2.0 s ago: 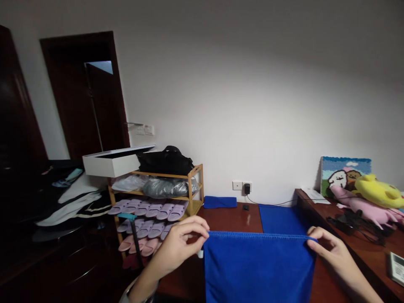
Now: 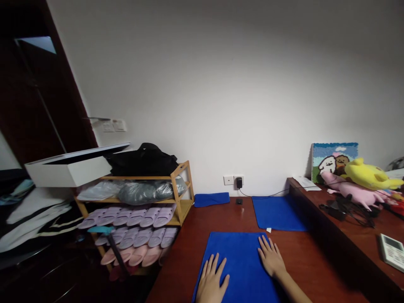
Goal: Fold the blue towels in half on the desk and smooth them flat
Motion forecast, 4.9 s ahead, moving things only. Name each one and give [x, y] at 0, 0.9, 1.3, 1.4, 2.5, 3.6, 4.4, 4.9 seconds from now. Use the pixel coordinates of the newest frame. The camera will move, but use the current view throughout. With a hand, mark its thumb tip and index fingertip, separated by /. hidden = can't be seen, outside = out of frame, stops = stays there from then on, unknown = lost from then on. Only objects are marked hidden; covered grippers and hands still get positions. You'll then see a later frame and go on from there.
left hand: [228, 274]/[226, 257] [250, 248]/[250, 238] [237, 239]/[234, 229] [227, 237]/[224, 228] [254, 240]/[254, 231] [225, 236]/[223, 226] [218, 249]/[212, 238] [218, 248]/[213, 237]
right hand: [258, 247]/[260, 236] [260, 242]/[263, 233] [259, 241]/[263, 231] [259, 240]/[263, 231] [259, 239]/[263, 230] [257, 238]/[261, 228] [259, 239]/[262, 230] [260, 258]/[265, 245]

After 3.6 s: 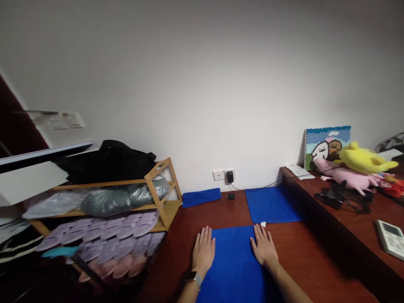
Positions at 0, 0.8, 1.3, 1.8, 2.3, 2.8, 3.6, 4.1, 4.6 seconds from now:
left hand: [216, 238]/[213, 228] [208, 254]/[202, 241] [208, 254]/[202, 241] [252, 274]/[251, 256] [204, 284]/[198, 265] [204, 284]/[200, 265] [249, 296]/[244, 271] [200, 297]/[191, 273] [206, 276]/[201, 257]
right hand: [251, 237]/[255, 225] [253, 237]/[256, 226] [255, 260]/[259, 244] [256, 261]/[259, 245] [259, 270]/[262, 251] outside/[268, 278] outside/[265, 278] [264, 289]/[263, 266] [258, 272]/[261, 254]

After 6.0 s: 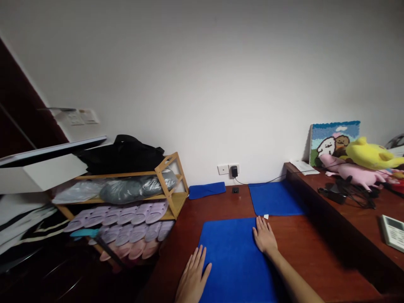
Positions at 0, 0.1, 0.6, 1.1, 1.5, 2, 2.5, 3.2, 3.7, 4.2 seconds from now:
left hand: [209, 267]/[205, 248] [210, 268]/[206, 248] [250, 235]/[248, 222] [211, 235]/[206, 225] [212, 235]/[205, 226] [254, 232]/[253, 221] [209, 241]/[204, 230] [216, 241]/[211, 228] [231, 263]/[225, 246] [205, 266]/[201, 250]
right hand: [254, 227]/[257, 217] [254, 227]/[258, 218] [254, 229]/[257, 218] [253, 229]/[257, 219] [253, 234]/[257, 223] [254, 234]/[255, 223] [254, 232]/[257, 222] [260, 259]/[261, 244] [261, 261]/[262, 245] [262, 272]/[261, 254]

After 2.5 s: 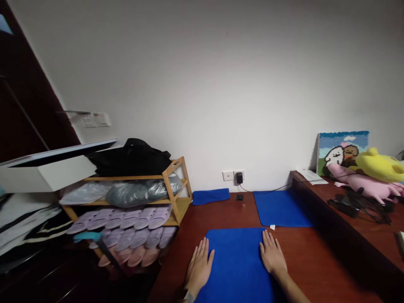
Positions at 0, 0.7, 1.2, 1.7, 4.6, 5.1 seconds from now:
blue towel: [237, 267] [237, 267] [237, 267] [237, 267] [220, 293] [280, 302]
left hand: [214, 249]/[208, 237] [221, 249]/[216, 235] [237, 275]/[231, 256] [210, 276]/[205, 258] unknown
right hand: [261, 242]/[264, 231] [268, 272]/[268, 255] [269, 275]/[269, 257] [271, 287]/[269, 266] outside [347, 269]/[333, 263]

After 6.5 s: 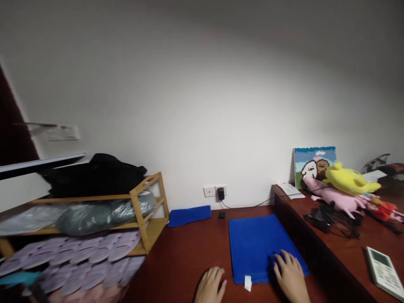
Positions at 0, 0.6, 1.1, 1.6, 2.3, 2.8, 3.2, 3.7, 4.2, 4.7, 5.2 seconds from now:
blue towel: [189, 215] [189, 215] [189, 215] [186, 220] [207, 298] outside outside outside outside outside outside
left hand: [222, 279]/[223, 272] [156, 283]/[156, 275] [156, 287]/[156, 277] [154, 291]/[157, 280] outside/[178, 297] outside outside outside outside outside outside
right hand: [275, 262]/[274, 255] [253, 242]/[256, 231] [234, 231]/[233, 223] [191, 236]/[194, 228] outside outside outside outside outside outside unknown

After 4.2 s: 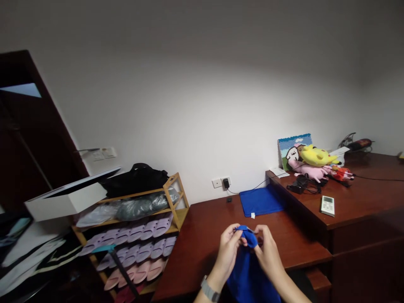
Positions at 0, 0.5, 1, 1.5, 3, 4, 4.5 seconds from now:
blue towel: [248, 271] [242, 270] [253, 251] [237, 253] [233, 245] stops
left hand: [241, 228]/[241, 226] [234, 225]/[233, 226] [143, 241]/[142, 240] [170, 222]/[167, 225] [171, 281]/[177, 277] [191, 240]/[190, 233] [193, 239]/[190, 233]

